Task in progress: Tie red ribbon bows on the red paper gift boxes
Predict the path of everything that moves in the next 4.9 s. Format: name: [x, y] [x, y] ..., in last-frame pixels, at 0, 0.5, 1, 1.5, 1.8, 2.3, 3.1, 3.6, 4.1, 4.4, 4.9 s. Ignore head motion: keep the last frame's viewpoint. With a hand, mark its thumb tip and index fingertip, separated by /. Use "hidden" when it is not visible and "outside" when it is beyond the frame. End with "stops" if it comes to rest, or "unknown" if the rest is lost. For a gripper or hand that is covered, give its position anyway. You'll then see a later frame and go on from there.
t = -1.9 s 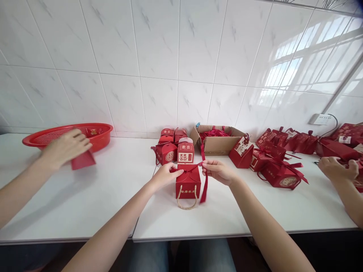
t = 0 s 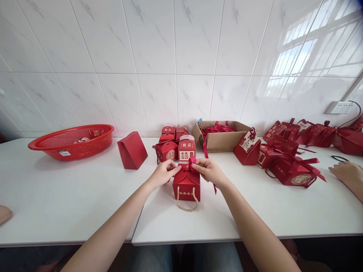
left hand: [183, 166]/[175, 170] [180, 161]/[179, 163] [194, 151]/[193, 148] [191, 160]/[189, 166] [188, 161]/[189, 164] [187, 162]/[186, 164] [189, 165]/[185, 165] [188, 164]/[186, 162] [190, 169]/[191, 169] [185, 169]/[189, 170] [182, 170]/[187, 170]
right hand: [192, 164]/[190, 168] [193, 168]/[189, 170] [193, 164]/[193, 172] [193, 163]/[193, 164] [192, 163]/[198, 162] [193, 165]/[192, 165] [192, 168]/[190, 169] [190, 165]/[189, 173] [191, 163]/[188, 172] [196, 166]/[196, 169] [195, 168]/[196, 168]

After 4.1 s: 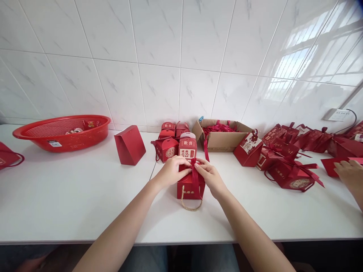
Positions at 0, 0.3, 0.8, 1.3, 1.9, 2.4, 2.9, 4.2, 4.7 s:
red gift box with gold rope handle: [191, 184] [188, 186] [187, 187] stops
red satin ribbon: [193, 165] [192, 168] [189, 168] [190, 172] [190, 174] [187, 177] [189, 175] stops
left hand: [192, 169]/[193, 168] [187, 169]/[191, 170] [184, 169]/[188, 169] [186, 170]/[192, 169] [187, 168]/[190, 169] [181, 168]/[185, 168] [182, 168]/[181, 170] [183, 167]/[183, 166] [184, 166]/[186, 165]
right hand: [194, 163]/[190, 172] [199, 166]/[197, 169] [198, 168]/[198, 168] [197, 171]/[189, 165] [202, 173]/[188, 177] [200, 178]/[186, 184] [199, 172]/[202, 175] [205, 161]/[200, 165] [201, 171]/[198, 165]

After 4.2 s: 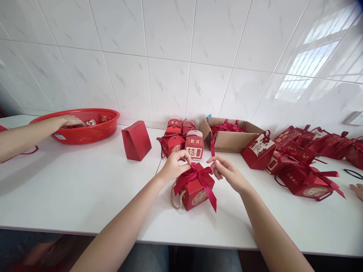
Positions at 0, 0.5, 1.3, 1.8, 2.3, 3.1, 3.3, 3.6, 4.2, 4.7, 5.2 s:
red satin ribbon: [197, 174] [197, 173] [197, 172] [196, 172] [196, 171] [195, 171] [195, 171] [192, 172] [190, 170] [194, 169] [195, 168]
left hand: [190, 165]/[190, 165] [191, 165]/[193, 163] [190, 166]/[193, 165] [190, 163]/[191, 157] [190, 162]/[186, 167] [189, 162]/[186, 166] [189, 163]/[185, 166] [188, 163]/[183, 167] [185, 161]/[182, 166] [189, 160]/[185, 163] [188, 157]/[183, 159]
right hand: [214, 161]/[208, 164] [210, 171]/[207, 164] [208, 177]/[204, 171] [206, 176]/[210, 177] [202, 176]/[213, 182] [204, 178]/[215, 182] [205, 179]/[215, 184] [205, 181]/[211, 187] [203, 180]/[204, 187] [204, 178]/[213, 183] [208, 168]/[212, 175]

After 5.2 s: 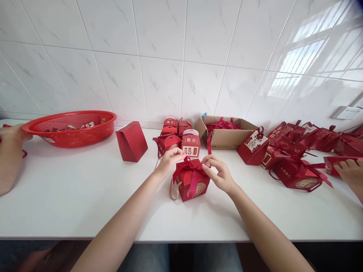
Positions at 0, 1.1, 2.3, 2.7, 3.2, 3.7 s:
red gift box with gold rope handle: [191, 182] [192, 183] [196, 166] [256, 175] [278, 163] [285, 156]
red satin ribbon: [192, 166] [194, 169] [196, 158] [263, 167] [284, 157] [289, 151]
left hand: [184, 156]/[180, 158] [181, 189]/[192, 173] [196, 179]/[191, 152] [197, 184]/[194, 157] [196, 180]/[194, 158] [195, 179]/[194, 159]
right hand: [204, 166]/[208, 173] [207, 159]/[204, 167] [197, 180]/[203, 156] [251, 181]/[266, 172] [271, 167]/[294, 167] [277, 165]/[283, 165]

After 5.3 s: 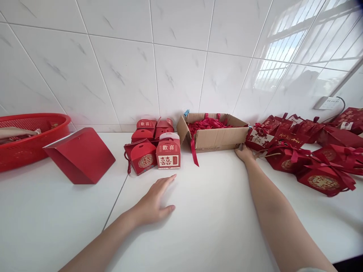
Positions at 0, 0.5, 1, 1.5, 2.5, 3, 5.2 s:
cardboard box of ribbons: [214, 134] [210, 136] [206, 138] stops

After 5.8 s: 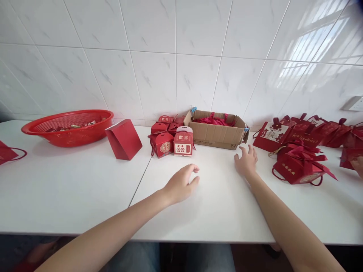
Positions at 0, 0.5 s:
right hand: [237, 155]/[239, 148] [213, 131]/[216, 124]

